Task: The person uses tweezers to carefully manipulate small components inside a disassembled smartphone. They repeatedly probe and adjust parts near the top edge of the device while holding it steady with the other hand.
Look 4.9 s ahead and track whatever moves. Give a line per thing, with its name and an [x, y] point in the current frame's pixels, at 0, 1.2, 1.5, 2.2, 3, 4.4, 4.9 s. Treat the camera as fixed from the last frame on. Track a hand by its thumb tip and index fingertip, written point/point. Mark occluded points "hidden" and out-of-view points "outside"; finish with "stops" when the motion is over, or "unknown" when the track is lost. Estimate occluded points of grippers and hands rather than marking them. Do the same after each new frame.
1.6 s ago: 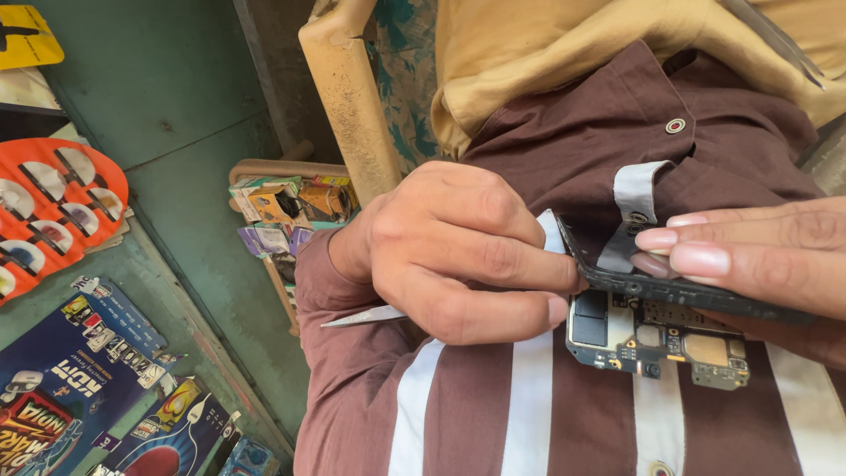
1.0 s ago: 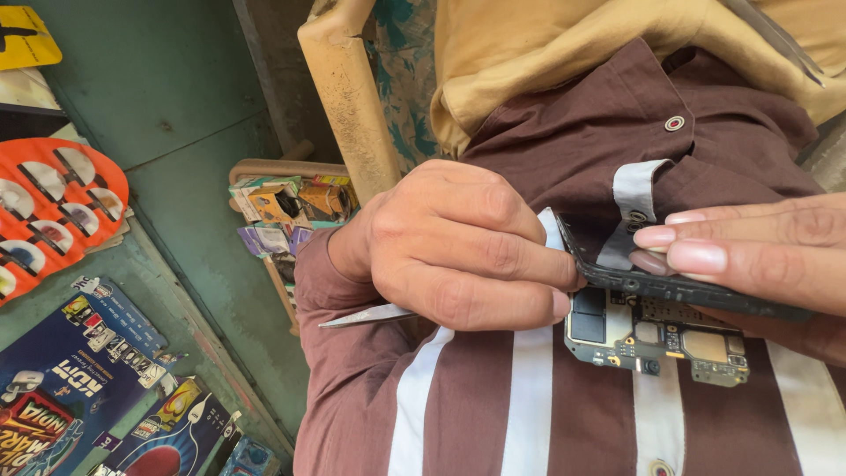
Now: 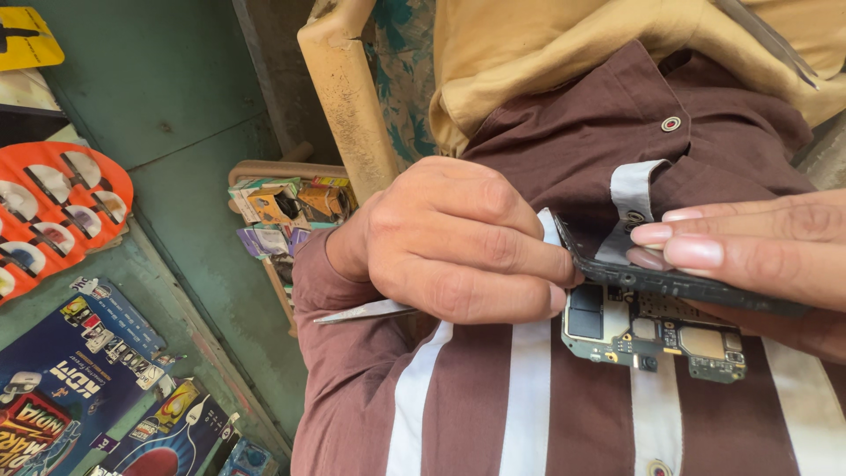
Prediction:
metal tweezers: [381, 308] [405, 267] [343, 143] [427, 97] [470, 342] [461, 342] [463, 342]
disassembled smartphone with circuit board: [658, 291] [679, 196] [680, 192] [685, 186] [694, 253] [684, 259] [682, 262]
left hand: [550, 275]/[557, 289] [539, 253]/[501, 245] [453, 124]/[439, 117] [495, 109]/[536, 107] [557, 249]/[578, 256] [561, 252]/[576, 258] [554, 246]/[577, 257]
right hand: [710, 267]/[666, 247] [700, 250]/[698, 201] [703, 253]/[704, 200] [704, 242]/[710, 194] [730, 198]/[697, 215] [716, 209]/[687, 226] [712, 204]/[681, 229]

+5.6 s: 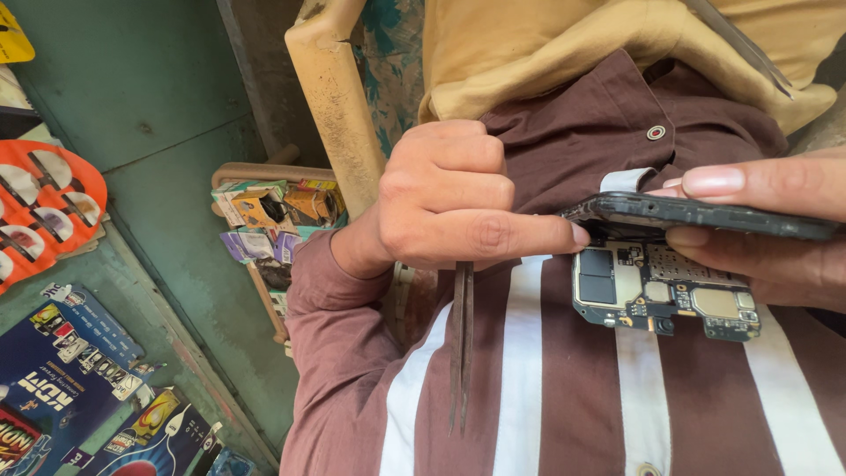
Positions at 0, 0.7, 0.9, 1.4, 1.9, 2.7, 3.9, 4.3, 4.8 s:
metal tweezers: [463, 324] [463, 325] [464, 326] [463, 323] [466, 319] [478, 90] stops
disassembled smartphone with circuit board: [674, 246] [673, 247] [673, 246] [673, 245] [677, 239] [629, 133] [630, 133] [630, 132] [627, 139]
left hand: [546, 229]/[577, 232] [552, 229]/[578, 233] [542, 226]/[577, 233] [540, 228]/[575, 231] [543, 213]/[580, 222] [581, 111]/[575, 87] [585, 111]/[578, 83] [585, 111]/[578, 83] [586, 115]/[578, 91]
right hand: [721, 205]/[693, 224] [700, 194]/[670, 219] [712, 205]/[680, 222] [713, 203]/[686, 221] [701, 186]/[669, 217] [665, 100]/[683, 94] [666, 100]/[685, 93] [667, 99]/[690, 94] [669, 110]/[688, 103]

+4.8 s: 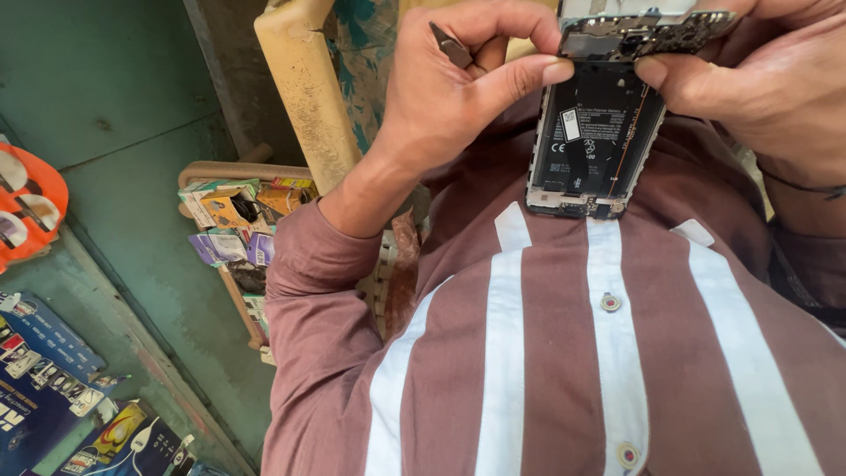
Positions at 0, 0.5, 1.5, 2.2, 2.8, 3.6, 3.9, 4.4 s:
metal tweezers: [451, 46] [446, 50] [449, 75] [459, 299] [465, 302] stops
disassembled smartphone with circuit board: [605, 95] [606, 99] [616, 96] [666, 202] [659, 226] [660, 225] [657, 225] [652, 228]
left hand: [563, 70]/[555, 45] [561, 72]/[553, 47] [565, 81]/[552, 58] [545, 188]/[574, 181] [524, 206]/[574, 194] [531, 203]/[572, 195] stops
right hand: [646, 65]/[665, 56] [649, 68]/[661, 58] [656, 75]/[677, 75] [701, 249]/[683, 197] [672, 217]/[654, 198] [673, 199]/[643, 194] [677, 195]/[642, 194] [695, 210]/[656, 204]

